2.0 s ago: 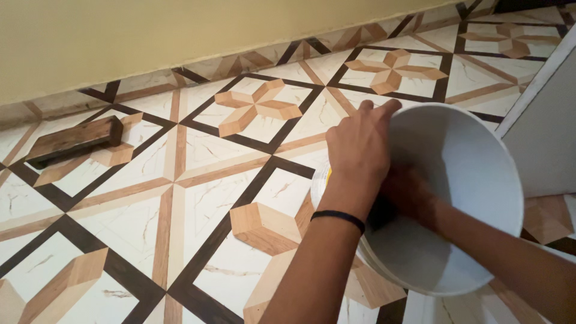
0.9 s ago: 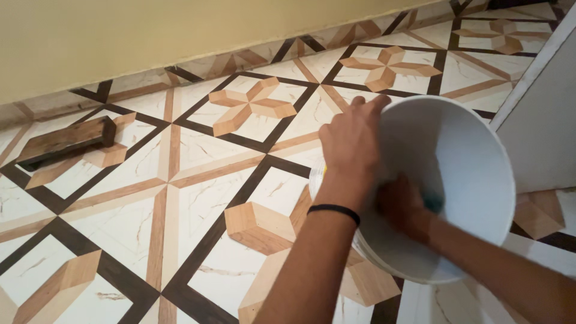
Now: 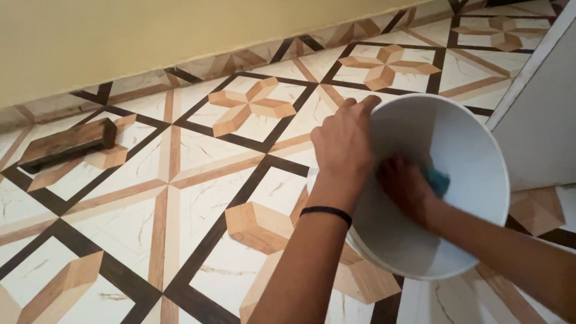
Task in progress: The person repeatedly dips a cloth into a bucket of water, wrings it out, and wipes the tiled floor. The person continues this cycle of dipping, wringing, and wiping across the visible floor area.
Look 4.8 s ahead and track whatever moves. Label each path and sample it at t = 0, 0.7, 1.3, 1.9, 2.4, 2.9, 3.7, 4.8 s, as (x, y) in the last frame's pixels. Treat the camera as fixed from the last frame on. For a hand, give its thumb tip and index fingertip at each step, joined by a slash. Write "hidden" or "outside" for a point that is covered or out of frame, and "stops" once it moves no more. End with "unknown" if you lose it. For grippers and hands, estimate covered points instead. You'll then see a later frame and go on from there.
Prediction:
white plastic bucket: (419, 186) (416, 187) (410, 183) (414, 183) (411, 181) (424, 169) (420, 192) (425, 189)
teal cloth: (433, 180) (439, 185) (367, 222) (403, 237) (406, 234) (414, 217) (417, 177) (435, 192)
left hand: (358, 134)/(376, 102) (349, 125)/(369, 100) (348, 125)/(364, 102) (355, 122)/(370, 103) (344, 129)/(364, 103) (373, 157)/(326, 90) (347, 124)/(367, 98) (356, 123)/(370, 100)
right hand: (398, 188)/(390, 172) (397, 201)/(392, 185) (339, 197)/(337, 202) (375, 218)/(379, 205) (370, 229)/(379, 213) (387, 208)/(400, 204) (374, 179)/(368, 169) (394, 206)/(397, 198)

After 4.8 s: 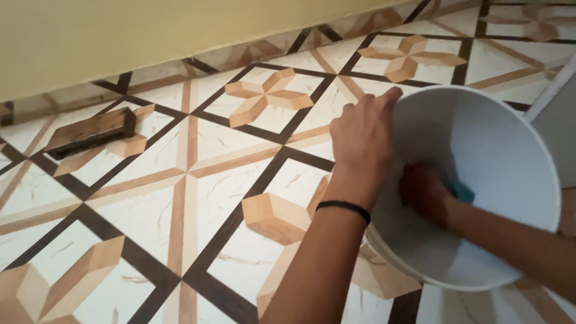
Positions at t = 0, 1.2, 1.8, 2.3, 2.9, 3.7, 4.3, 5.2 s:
white plastic bucket: (455, 189) (456, 192) (457, 193) (452, 190) (459, 196) (456, 194) (454, 191) (443, 186)
teal cloth: (458, 192) (394, 238) (457, 198) (378, 227) (429, 239) (468, 189) (429, 253) (441, 250)
left hand: (380, 117)/(397, 92) (382, 127)/(401, 97) (377, 131)/(396, 99) (369, 130)/(386, 99) (380, 138)/(400, 99) (378, 129)/(392, 102) (374, 130)/(390, 103) (357, 137)/(367, 109)
right hand: (413, 204)/(416, 196) (354, 213)/(354, 217) (411, 209)/(413, 209) (348, 190)/(347, 205) (401, 221)/(403, 220) (425, 189)/(418, 178) (372, 235)/(378, 234) (386, 231)/(376, 222)

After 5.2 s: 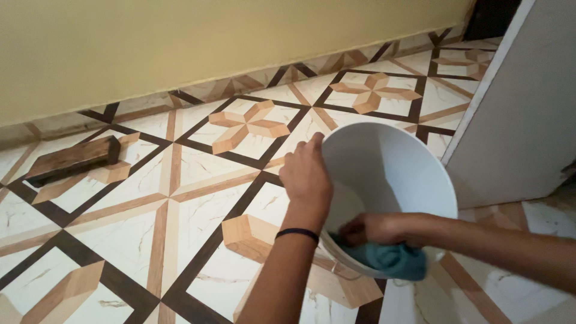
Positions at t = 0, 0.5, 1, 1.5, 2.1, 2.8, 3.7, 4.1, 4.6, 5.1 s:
white plastic bucket: (383, 202) (391, 207) (396, 210) (392, 208) (381, 202) (370, 191) (381, 218) (387, 220) (385, 218) (381, 218)
teal cloth: (392, 258) (437, 173) (369, 253) (427, 227) (384, 260) (385, 221) (410, 214) (352, 270) (410, 214) (347, 265)
left hand: (314, 162)/(321, 139) (322, 165)/(331, 139) (331, 162)/(337, 138) (320, 171)/(324, 140) (308, 163)/(314, 138) (344, 188)/(283, 176) (322, 172)/(340, 130) (327, 166)/(343, 132) (318, 172)/(338, 132) (315, 167)/(331, 133)
right hand: (345, 243)/(338, 237) (405, 187)/(393, 182) (342, 224)/(334, 228) (384, 241)/(390, 235) (348, 252)/(349, 249) (370, 215)/(372, 214) (371, 218)/(367, 215) (312, 242)/(316, 256) (367, 222)/(367, 221) (310, 238)/(314, 251)

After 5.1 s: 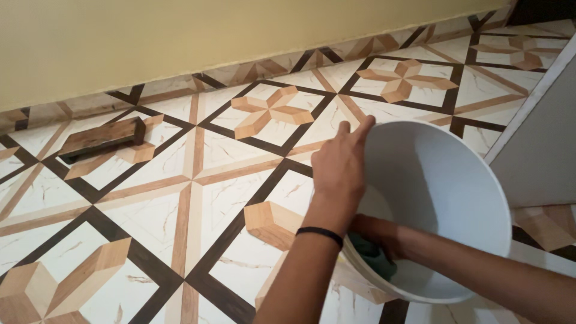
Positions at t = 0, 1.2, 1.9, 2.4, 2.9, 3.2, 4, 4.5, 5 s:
white plastic bucket: (420, 211) (419, 211) (423, 217) (426, 221) (430, 223) (432, 223) (427, 218) (434, 226) (430, 225)
teal cloth: (374, 257) (412, 269) (394, 273) (455, 211) (394, 274) (462, 211) (408, 273) (395, 273) (442, 250)
left hand: (349, 155)/(369, 118) (343, 167)/(364, 121) (357, 162)/(377, 123) (354, 176)/(377, 126) (372, 158)/(389, 123) (372, 165)/(391, 127) (363, 158)/(382, 123) (380, 172)/(404, 128) (367, 172)/(392, 130)
right hand: (336, 227)/(339, 241) (385, 252)/(392, 248) (344, 242)/(345, 246) (412, 216)/(402, 211) (353, 239)/(356, 245) (415, 220)/(404, 217) (369, 259)/(381, 256) (370, 272)/(375, 275) (393, 241)/(409, 240)

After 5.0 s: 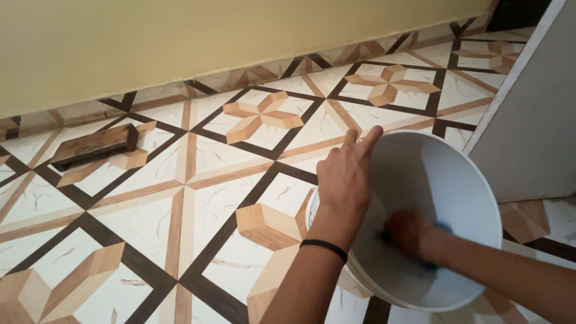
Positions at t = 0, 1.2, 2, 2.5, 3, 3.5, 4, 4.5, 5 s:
white plastic bucket: (412, 221) (413, 216) (417, 217) (420, 218) (421, 219) (419, 220) (422, 228) (422, 213) (423, 210)
teal cloth: (428, 248) (428, 239) (442, 209) (368, 253) hidden hidden hidden (361, 240) (418, 223)
left hand: (353, 171)/(376, 132) (349, 165)/(369, 127) (357, 167)/(376, 128) (366, 157)/(379, 127) (361, 159)/(384, 126) (366, 158)/(391, 127) (377, 163)/(404, 130) (360, 154)/(380, 126) (355, 163)/(376, 124)
right hand: (382, 240)/(398, 238) (392, 246)/(390, 239) (406, 210)/(399, 203) (341, 238)/(336, 244) (385, 204)/(382, 185) (362, 244)/(359, 228) (372, 201)/(375, 177) (346, 233)/(345, 224) (377, 219)/(378, 208)

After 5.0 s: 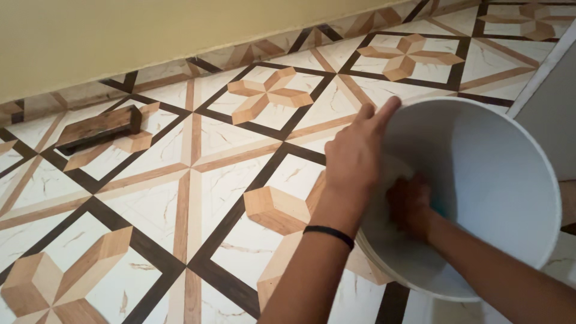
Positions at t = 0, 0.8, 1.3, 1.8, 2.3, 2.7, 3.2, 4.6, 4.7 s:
white plastic bucket: (450, 198) (456, 203) (462, 206) (457, 205) (455, 203) (449, 203) (459, 205) (464, 211) (466, 214)
teal cloth: (436, 209) (392, 240) (402, 189) (382, 234) (390, 192) (378, 237) (407, 217) (386, 219) (383, 235)
left hand: (371, 145)/(396, 99) (375, 141)/(400, 102) (386, 143)/(410, 104) (375, 143)/(401, 103) (370, 145)/(396, 102) (360, 147)/(386, 105) (375, 146)/(397, 105) (383, 151)/(412, 106) (385, 152)/(413, 108)
right hand: (391, 205)/(391, 193) (367, 225)/(369, 231) (395, 202)/(400, 189) (363, 219)/(359, 213) (381, 179)/(387, 177) (361, 228)/(347, 213) (393, 236)/(398, 219) (346, 200)/(344, 203) (350, 206)/(348, 208)

